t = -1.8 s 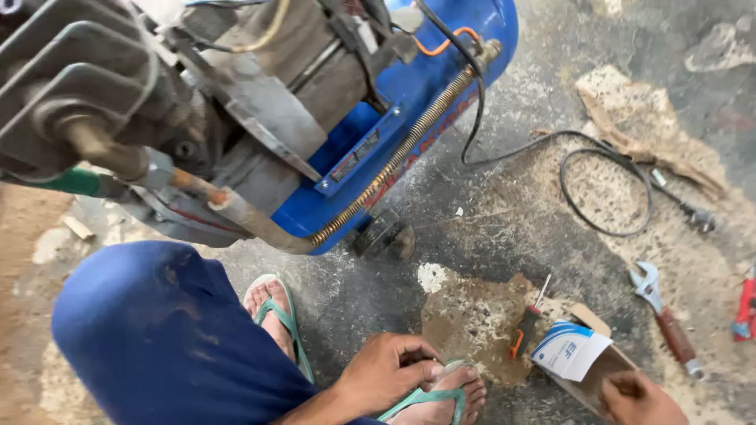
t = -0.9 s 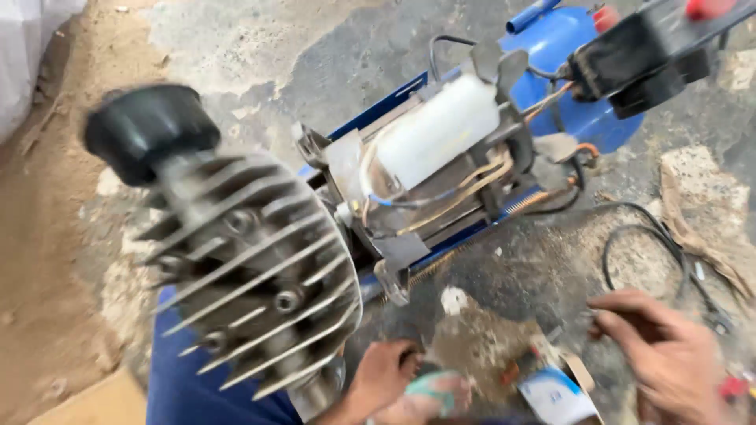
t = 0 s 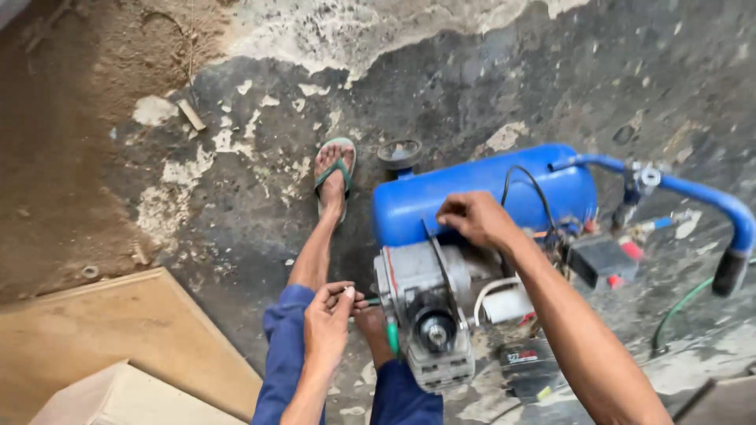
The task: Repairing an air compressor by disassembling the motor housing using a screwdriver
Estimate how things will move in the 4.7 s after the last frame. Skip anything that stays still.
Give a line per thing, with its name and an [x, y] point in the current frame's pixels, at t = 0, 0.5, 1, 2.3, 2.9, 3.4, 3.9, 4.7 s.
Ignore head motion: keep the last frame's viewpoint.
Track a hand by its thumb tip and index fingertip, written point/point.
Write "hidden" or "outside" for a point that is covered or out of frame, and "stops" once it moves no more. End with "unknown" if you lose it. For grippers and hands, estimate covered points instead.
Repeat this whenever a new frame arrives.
small metal screw: [438, 222] [425, 219] [423, 222] [425, 225] [422, 221] [424, 224] hidden hidden
left hand: [353, 292]/[355, 285] [373, 266]/[375, 262] [367, 236]/[373, 235] [395, 236]/[402, 238] [396, 231]/[399, 241] stops
right hand: [448, 217]/[445, 214] [429, 220]/[432, 219] [426, 224]/[430, 221] [429, 226]/[433, 220] [425, 222]/[432, 217] [427, 222]/[439, 218] [423, 225]/[427, 217] [437, 215]/[414, 217]

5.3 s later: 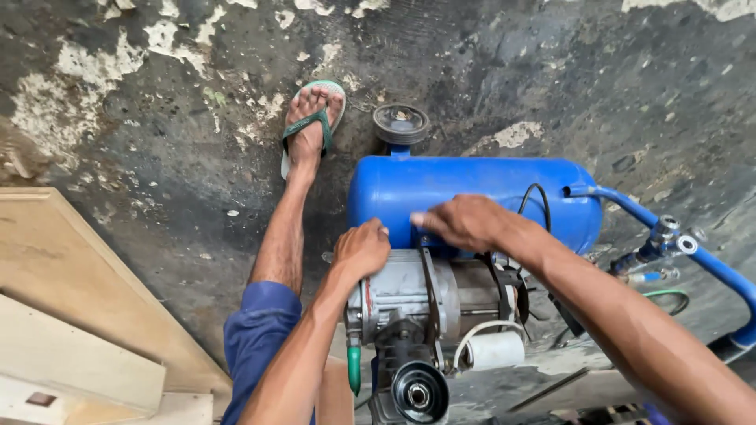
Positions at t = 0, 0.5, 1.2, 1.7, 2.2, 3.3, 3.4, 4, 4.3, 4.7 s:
screwdriver with black, red and orange handle: hidden hidden hidden hidden [407, 269] [243, 328] [201, 309] [351, 119] [512, 79] [334, 132]
left hand: [382, 229]/[382, 235] [447, 211]/[450, 206] [411, 222]/[409, 215] unknown
right hand: [421, 211]/[439, 229] [580, 234]/[575, 246] [574, 374]/[566, 375] [398, 341]/[392, 341] [397, 275]/[406, 275] [226, 336]/[216, 328] [184, 315]/[170, 307] [382, 107]/[331, 95] [535, 46]/[488, 66] [350, 118]/[324, 119]

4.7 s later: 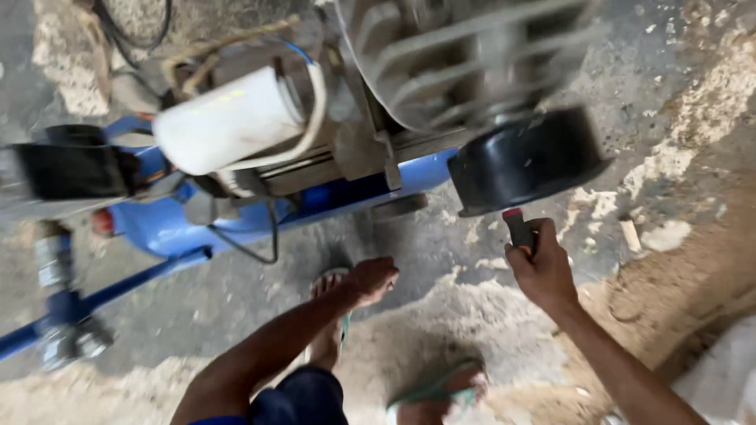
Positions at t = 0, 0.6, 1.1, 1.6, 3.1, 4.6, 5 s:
screwdriver with black, red and orange handle: [515, 222] [476, 294] [433, 283] [426, 283] [423, 285] [391, 270] [403, 273]
small metal screw: hidden hidden [314, 182] [314, 182] hidden [330, 162] [331, 168]
left hand: [389, 287]/[386, 284] [357, 263]/[369, 254] [193, 235]/[200, 216] [238, 127]/[198, 74] [593, 217]/outside outside outside
right hand: [508, 248]/[526, 231] [468, 342]/[492, 298] [425, 325]/[454, 289] [418, 320]/[446, 286] [417, 325]/[443, 275] [402, 303]/[393, 274] [424, 297]/[406, 266]

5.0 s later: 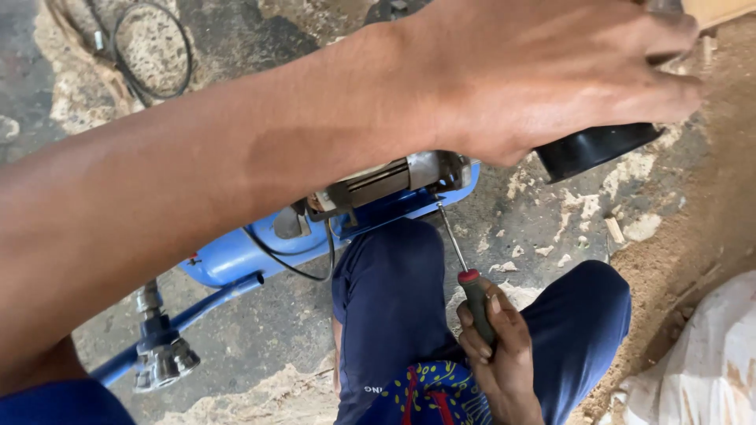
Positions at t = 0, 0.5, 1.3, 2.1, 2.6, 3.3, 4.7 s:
small metal screw: [439, 203] [439, 193] [436, 194] [432, 189] [429, 193] [429, 188] [437, 193]
left hand: [536, 82]/[669, 73] [523, 77]/[645, 63] [528, 71]/[640, 54] [512, 75]/[631, 53] [519, 75]/[617, 60] [513, 73]/[607, 60] [549, 79]/[625, 69]
right hand: [494, 299]/[470, 276] [474, 318]/[477, 291] [470, 318]/[484, 287] [500, 301]/[489, 281] [471, 294]/[490, 282] [461, 306]/[485, 292] [471, 302]/[463, 293]

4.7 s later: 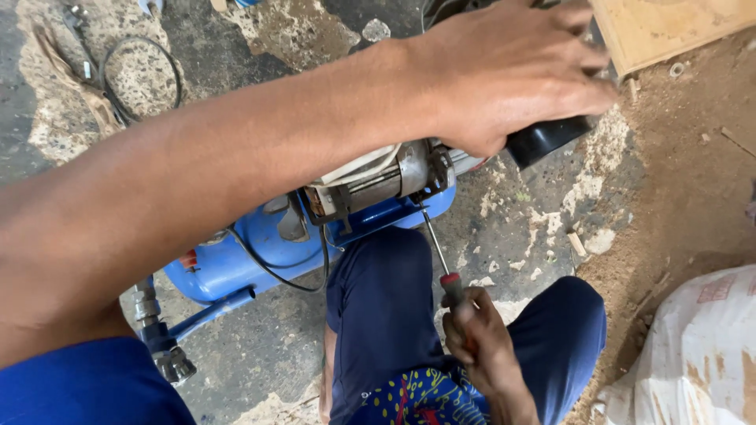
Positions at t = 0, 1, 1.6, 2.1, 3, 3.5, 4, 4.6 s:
screwdriver with black, red and orange handle: [451, 283] [460, 282] [454, 283] [456, 282] [573, 349] [460, 348] [433, 332] [425, 330]
left hand: [512, 108]/[567, 99] [491, 119]/[593, 103] [507, 114]/[606, 92] [544, 143]/[545, 4] [426, 309]/[434, 305] [418, 306]/[416, 302] [391, 269]/[397, 269] [386, 267]/[390, 267]
right hand: [460, 307]/[450, 301] [494, 289]/[469, 299] [471, 305]/[464, 302] [485, 290]/[458, 287] [584, 361]/[580, 349] [467, 367]/[465, 347] [433, 354]/[444, 332] [426, 352]/[434, 328]

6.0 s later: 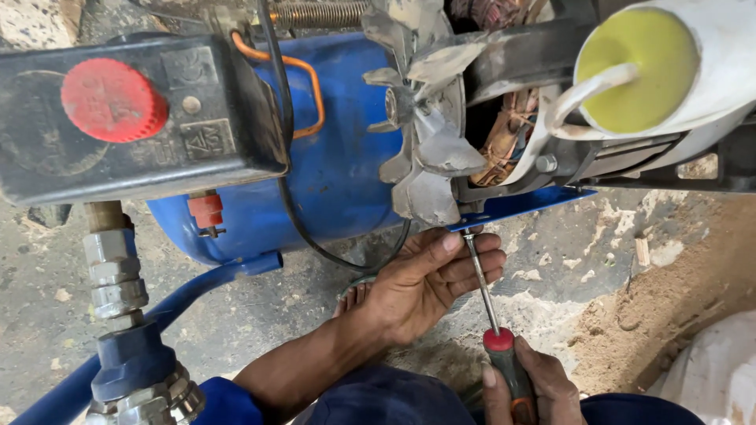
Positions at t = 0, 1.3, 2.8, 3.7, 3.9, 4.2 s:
screwdriver with black, red and orange handle: [500, 344] [486, 354] [487, 339] [494, 330] [497, 326] [486, 331]
small metal screw: [468, 235] hidden [471, 229] [470, 221] [463, 215] [454, 218]
left hand: [452, 242]/[470, 241] [457, 276]/[490, 272] [476, 290]/[492, 294] [488, 290]/[470, 290] [478, 298]/[502, 295] [477, 294]/[492, 294]
right hand: [492, 377]/[517, 348] [516, 379]/[481, 350] [527, 367]/[471, 371] [488, 383]/[526, 368] [521, 369]/[502, 333] [478, 381]/[516, 373]

